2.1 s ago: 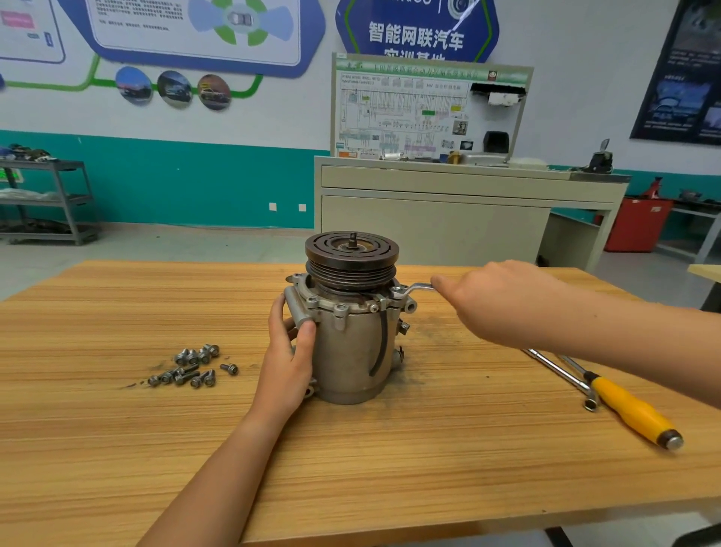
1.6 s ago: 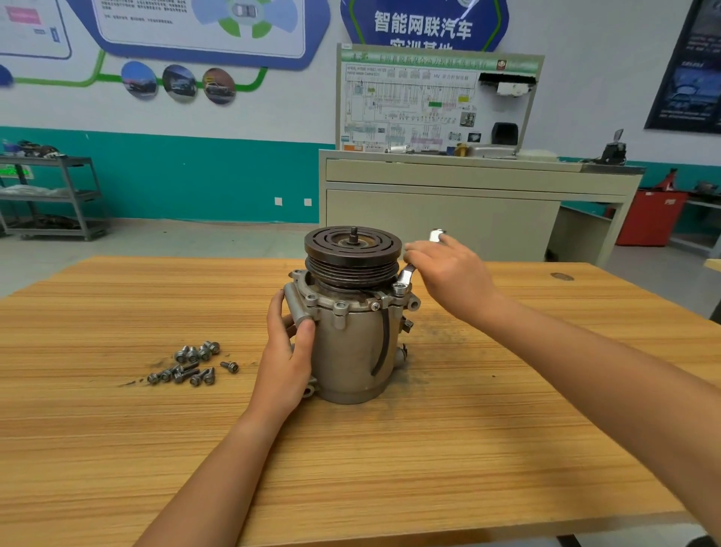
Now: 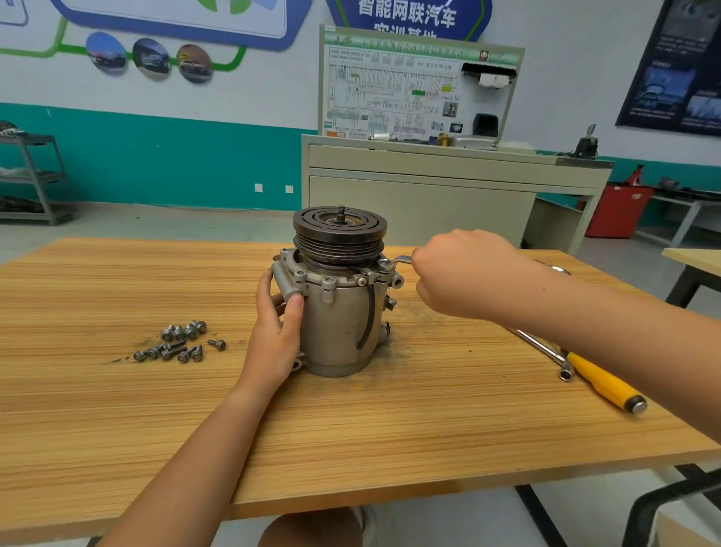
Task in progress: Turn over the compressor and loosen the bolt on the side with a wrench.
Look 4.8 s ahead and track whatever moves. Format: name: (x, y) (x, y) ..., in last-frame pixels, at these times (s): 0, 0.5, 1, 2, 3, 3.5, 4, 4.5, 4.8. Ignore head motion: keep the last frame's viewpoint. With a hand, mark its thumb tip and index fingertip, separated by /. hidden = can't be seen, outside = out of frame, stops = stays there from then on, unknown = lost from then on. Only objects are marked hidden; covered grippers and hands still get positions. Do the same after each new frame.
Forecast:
silver offset ring wrench: (410, 261) (411, 263) (397, 253) (432, 268) (417, 264) (398, 252) (454, 228) (414, 265) (403, 261)
right hand: (423, 264)/(437, 274) (417, 278)/(422, 268) (419, 248)/(400, 243) (440, 262)/(421, 246) (442, 265)/(416, 248) (422, 254)/(404, 244) (454, 242)/(448, 220) (443, 272)/(413, 250) (435, 271)/(411, 255)

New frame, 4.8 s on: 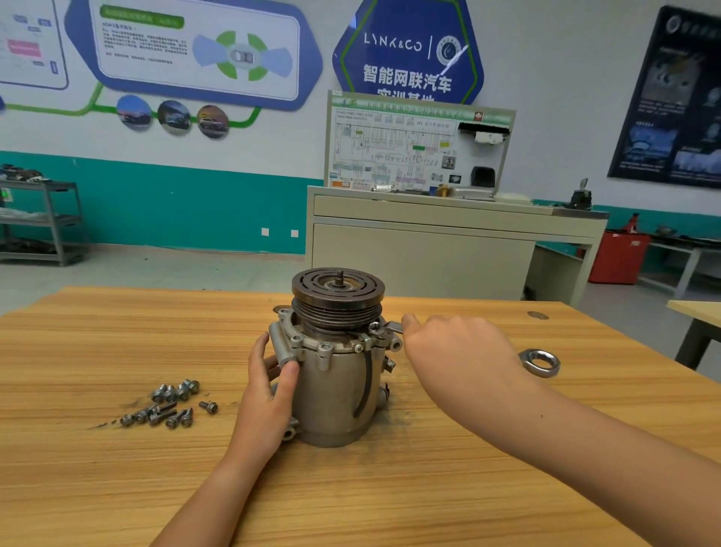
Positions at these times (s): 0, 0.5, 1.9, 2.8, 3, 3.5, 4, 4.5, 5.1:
silver offset ring wrench: (400, 328) (402, 326) (405, 328) (396, 303) (439, 286) (425, 338) (404, 336) (402, 316) (432, 333)
right hand: (432, 340)/(408, 322) (429, 333)/(402, 320) (429, 334)/(405, 303) (408, 311)/(396, 307) (430, 301)/(423, 275) (451, 346)/(415, 298) (435, 357)/(397, 300) (433, 324)/(415, 317) (444, 339)/(420, 306)

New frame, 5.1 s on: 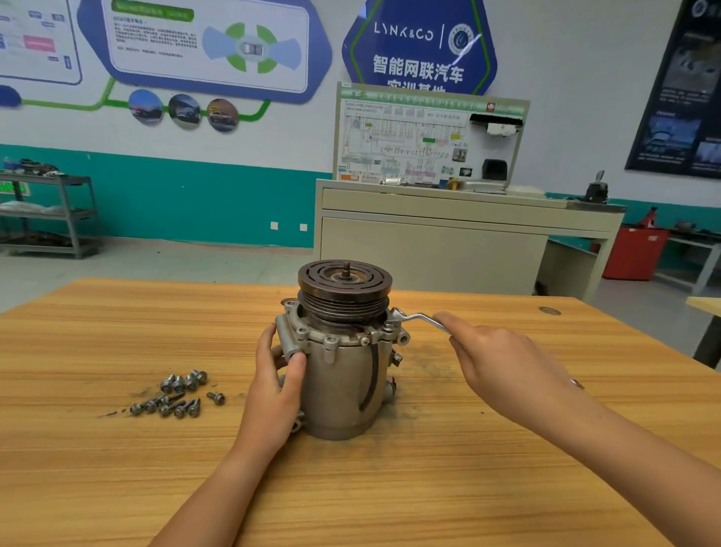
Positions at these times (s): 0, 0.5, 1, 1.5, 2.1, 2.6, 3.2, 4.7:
silver offset ring wrench: (440, 326) (403, 326) (413, 308) (470, 303) (409, 324) (423, 305) (451, 309) (439, 273)
right hand: (453, 333)/(428, 299) (429, 356)/(406, 300) (453, 317)/(427, 300) (479, 309)/(465, 291) (441, 336)/(413, 290) (457, 310)/(435, 293) (470, 322)/(444, 284) (441, 296)/(433, 261)

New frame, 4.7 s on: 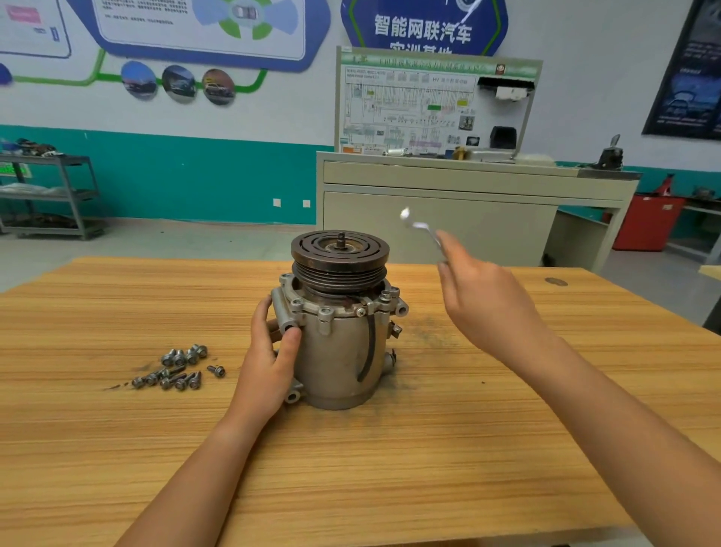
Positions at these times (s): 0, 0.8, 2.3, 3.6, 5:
silver offset ring wrench: (437, 241) (401, 295) (401, 293) (393, 264) (413, 273)
right hand: (439, 265)/(432, 228) (448, 309)/(406, 256) (446, 305)/(407, 262) (411, 269)/(396, 262) (447, 265)/(398, 245)

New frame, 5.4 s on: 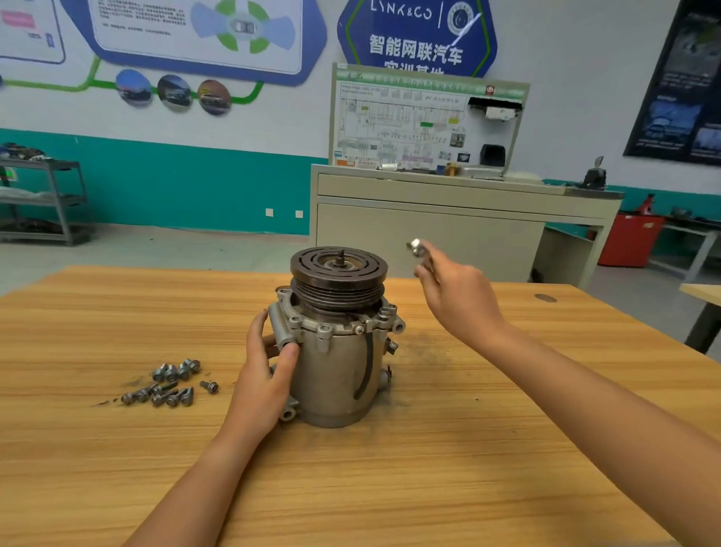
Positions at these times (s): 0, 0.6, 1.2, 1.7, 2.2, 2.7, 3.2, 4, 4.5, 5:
silver offset ring wrench: (427, 261) (399, 312) (407, 280) (450, 328) (453, 383) (468, 397) stops
L-shaped socket wrench: (550, 391) (550, 391) (550, 391) (550, 391) (550, 391) (531, 348) (501, 320) (412, 239) (402, 240) (398, 239)
left hand: (292, 342)/(266, 301) (294, 342)/(268, 301) (286, 332)/(242, 291) (391, 311)/(400, 314) (345, 270)/(332, 222) (266, 325)/(277, 325) (488, 328)/(471, 294) (399, 125)/(383, 175) (393, 135)/(377, 179) (408, 150)/(421, 161)
right hand: (416, 269)/(410, 246) (441, 320)/(392, 273) (402, 283)/(396, 269) (419, 328)/(413, 346) (447, 366)/(447, 369) (519, 332)/(514, 331) (404, 286)/(393, 286) (379, 222)/(383, 229) (373, 223)/(383, 238) (376, 232)/(370, 250)

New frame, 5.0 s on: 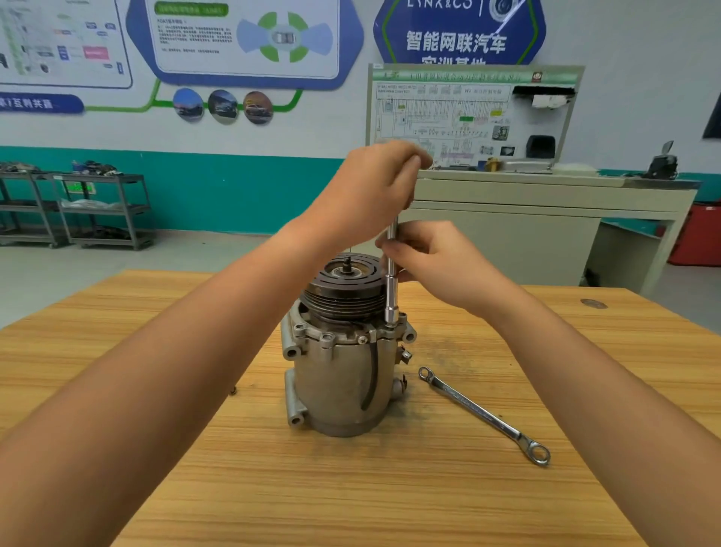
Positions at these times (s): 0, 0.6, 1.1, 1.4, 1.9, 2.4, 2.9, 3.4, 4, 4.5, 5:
L-shaped socket wrench: (392, 248) (401, 247) (402, 242) (386, 264) (387, 252) (390, 265) (392, 244) (398, 243) (403, 241) (389, 248) (394, 249)
left hand: (411, 153)/(428, 163) (447, 170)/(450, 186) (416, 170)/(420, 172) (420, 143)/(445, 173) (413, 163)/(421, 189) (409, 164)/(401, 185) (429, 173)/(443, 179) (420, 177)/(441, 166) (415, 165)/(436, 160) (405, 186)/(428, 180) (427, 170)/(418, 177)
right hand: (381, 238)/(376, 257) (378, 243)/(384, 248) (385, 232)/(392, 226) (374, 235)/(363, 243) (380, 231)/(383, 232) (375, 230)/(393, 249) (360, 251)/(380, 256) (383, 244)/(380, 251) (381, 248)/(380, 248) (362, 256)/(384, 263) (385, 256)/(396, 267)

